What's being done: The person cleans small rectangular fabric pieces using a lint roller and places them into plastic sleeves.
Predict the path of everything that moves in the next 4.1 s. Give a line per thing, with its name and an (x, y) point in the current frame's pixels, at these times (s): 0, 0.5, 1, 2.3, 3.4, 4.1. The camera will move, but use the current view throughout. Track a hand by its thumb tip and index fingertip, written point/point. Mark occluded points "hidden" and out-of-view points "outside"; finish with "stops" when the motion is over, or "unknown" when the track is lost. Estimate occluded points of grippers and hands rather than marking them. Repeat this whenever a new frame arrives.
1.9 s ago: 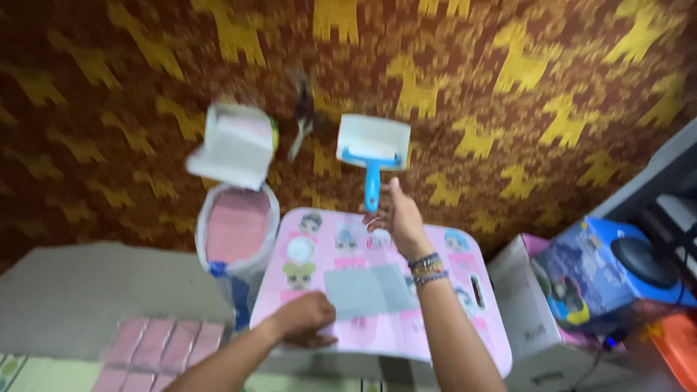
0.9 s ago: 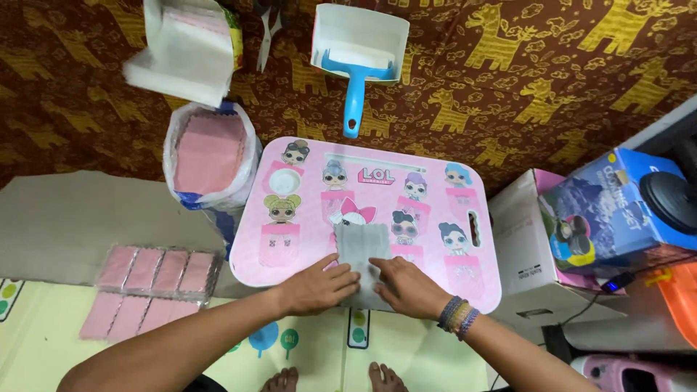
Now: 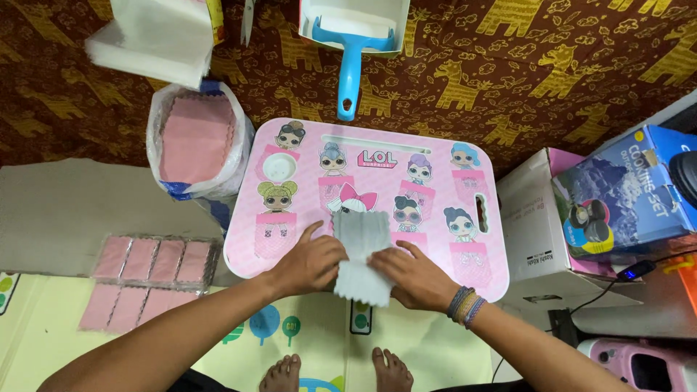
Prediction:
pink and grey fabric piece: (363, 256) (364, 234) (362, 232) (361, 231) (370, 220) (377, 225)
left hand: (336, 269)/(343, 260) (345, 245)/(340, 214) (345, 248)/(344, 223) (342, 250)/(343, 224) (343, 255)/(347, 225) (348, 285)/(356, 244)
right hand: (393, 291)/(368, 260) (384, 241)/(391, 212) (385, 236)/(390, 213) (386, 235)/(388, 219) (378, 242)/(384, 208) (388, 239)/(389, 201)

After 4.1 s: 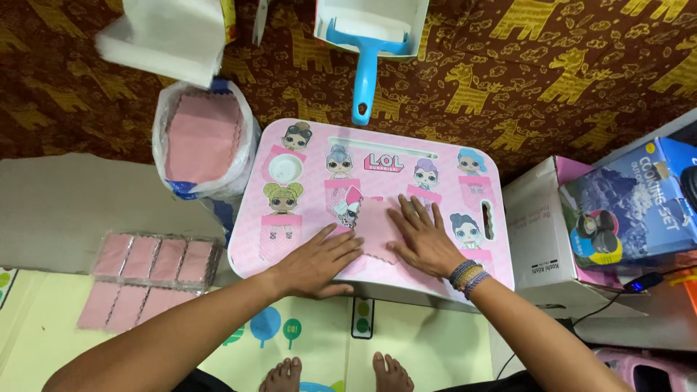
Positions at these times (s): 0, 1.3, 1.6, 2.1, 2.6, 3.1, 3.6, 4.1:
blue lint roller: (368, 54) (412, 108) (404, 227) (377, 223) (394, 215) (381, 211) (388, 214) (406, 250)
pink and grey fabric piece: (380, 229) (356, 237) stops
left hand: (350, 289)/(358, 248) (323, 280)/(346, 256) (328, 295)/(321, 281) (329, 291)/(317, 279) (328, 291)/(340, 268) (328, 291)/(348, 258) (329, 285)/(344, 255) (330, 281)/(341, 253)
right hand: (391, 242)/(391, 204) (423, 152)/(411, 136) (425, 241)/(420, 226) (395, 231)/(390, 223) (404, 231)/(401, 219) (391, 225)/(392, 214) (400, 226)/(403, 215) (425, 263)/(423, 254)

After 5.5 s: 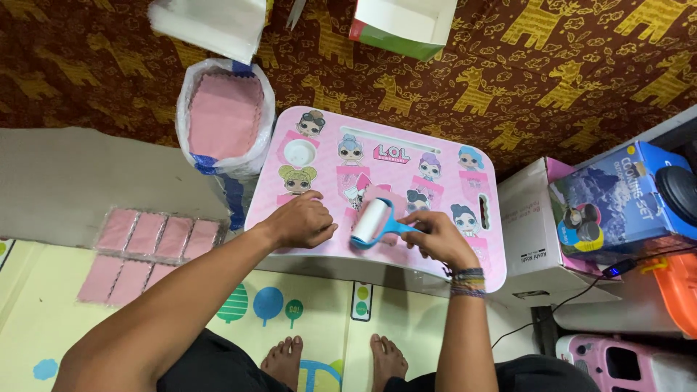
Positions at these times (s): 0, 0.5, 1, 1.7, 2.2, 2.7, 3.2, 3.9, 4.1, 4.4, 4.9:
blue lint roller: (387, 225) (421, 205) (410, 243) (404, 218) (409, 259) (405, 213) (410, 260) (385, 231) (378, 223) (394, 250) (412, 237)
left hand: (334, 228)/(319, 231) (342, 245)/(349, 222) (353, 280)/(364, 253) (352, 279)/(363, 255) (356, 277)/(355, 257) (355, 276)/(349, 259) (358, 271)/(351, 258) (345, 230)/(323, 230) (343, 229)/(323, 230) (345, 231)/(324, 230) (347, 273)/(356, 248)
right hand: (406, 238)/(399, 226) (423, 226)/(426, 207) (416, 257)/(417, 242) (407, 232)/(411, 220) (412, 278)/(415, 266) (406, 226)/(410, 216) (414, 280)/(415, 266) (397, 242)/(392, 232) (387, 235)/(383, 224) (406, 266)/(403, 253) (417, 251)/(418, 240)

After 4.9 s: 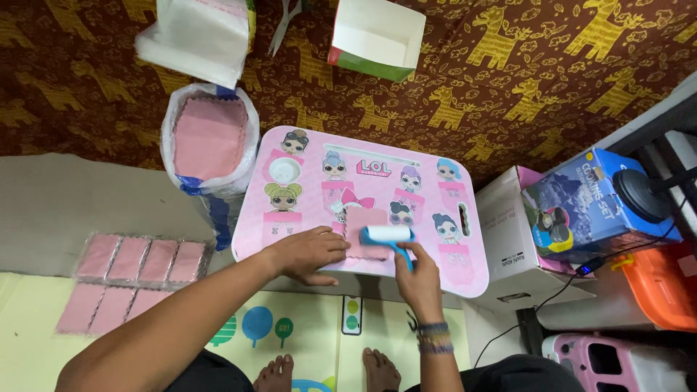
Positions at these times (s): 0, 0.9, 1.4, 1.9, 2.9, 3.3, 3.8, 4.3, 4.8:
blue lint roller: (393, 244) (395, 262) (377, 243) (360, 207) (466, 137) (389, 40) (377, 66) stops
pink and grey fabric piece: (366, 232) (366, 232) (366, 232) (366, 232) (366, 232) (366, 232) (366, 232) (355, 240) (354, 249)
left hand: (332, 283)/(340, 258) (333, 277)/(332, 258) (326, 245)/(308, 244) (330, 269)/(339, 251) (327, 259)/(342, 250) (326, 258)/(343, 248) (306, 277)/(340, 249) (327, 281)/(348, 243) (329, 272)/(347, 248)
right hand: (399, 257)/(399, 247) (401, 275)/(403, 266) (385, 256)/(386, 244) (367, 218)/(368, 208) (458, 144)/(448, 137) (383, 80)/(372, 80) (392, 120)/(378, 134) (370, 284)/(362, 239) (379, 271)/(369, 259)

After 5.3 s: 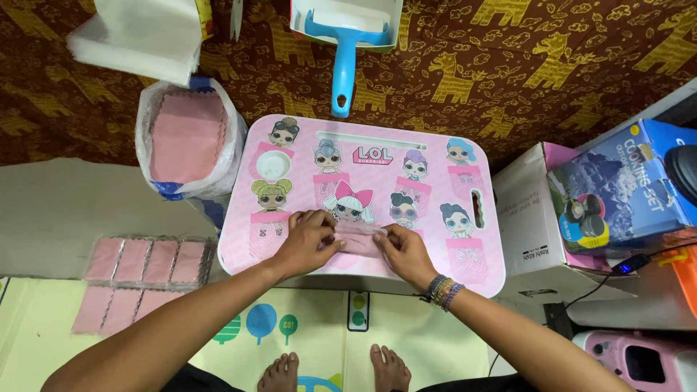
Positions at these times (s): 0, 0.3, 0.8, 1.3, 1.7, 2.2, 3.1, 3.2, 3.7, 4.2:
blue lint roller: (346, 47) (346, 47) (346, 47) (346, 47) (346, 47) (346, 47) (346, 47) (346, 47) (354, 55) (400, 223)
pink and grey fabric piece: (358, 240) (359, 239) (359, 238) (359, 237) (357, 238) (371, 233) stops
left hand: (342, 247)/(330, 246) (342, 244)/(328, 247) (343, 243)/(329, 246) (341, 239)/(326, 244) (346, 253)/(334, 226) (334, 273)/(335, 240) (324, 281)/(334, 254) (321, 265)/(332, 250) (335, 315)/(353, 290) (366, 331)/(390, 286)
right hand: (376, 237)/(378, 240) (372, 246)/(376, 229) (372, 241)/(381, 222) (371, 242)/(383, 220) (373, 232)/(373, 219) (368, 247)/(369, 210) (386, 105)/(361, 122) (383, 66)/(351, 90) (378, 106)/(371, 108) (423, 237)/(419, 216)

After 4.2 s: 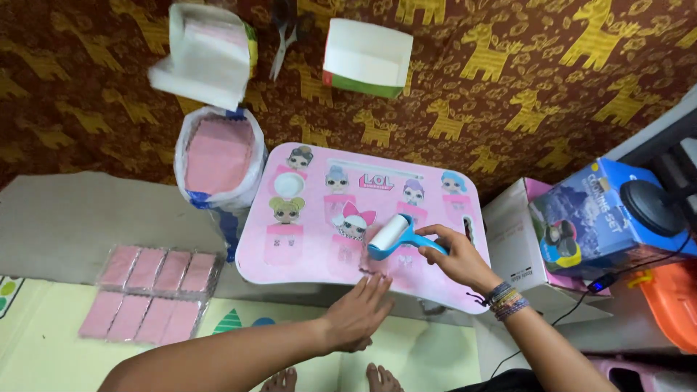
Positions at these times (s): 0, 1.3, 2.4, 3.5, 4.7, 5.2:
blue lint roller: (403, 237) (376, 226) (379, 251) (397, 213) (376, 222) (373, 213)
left hand: (366, 342)/(389, 299) (373, 319)/(388, 291) (367, 359)/(392, 338) (390, 322)/(385, 270) (382, 325)/(389, 278) (379, 330)/(391, 283)
right hand: (421, 252)/(417, 234) (389, 240)/(389, 224) (396, 260)/(390, 247) (413, 229)/(411, 211) (387, 236)/(386, 225) (385, 227)/(384, 213)

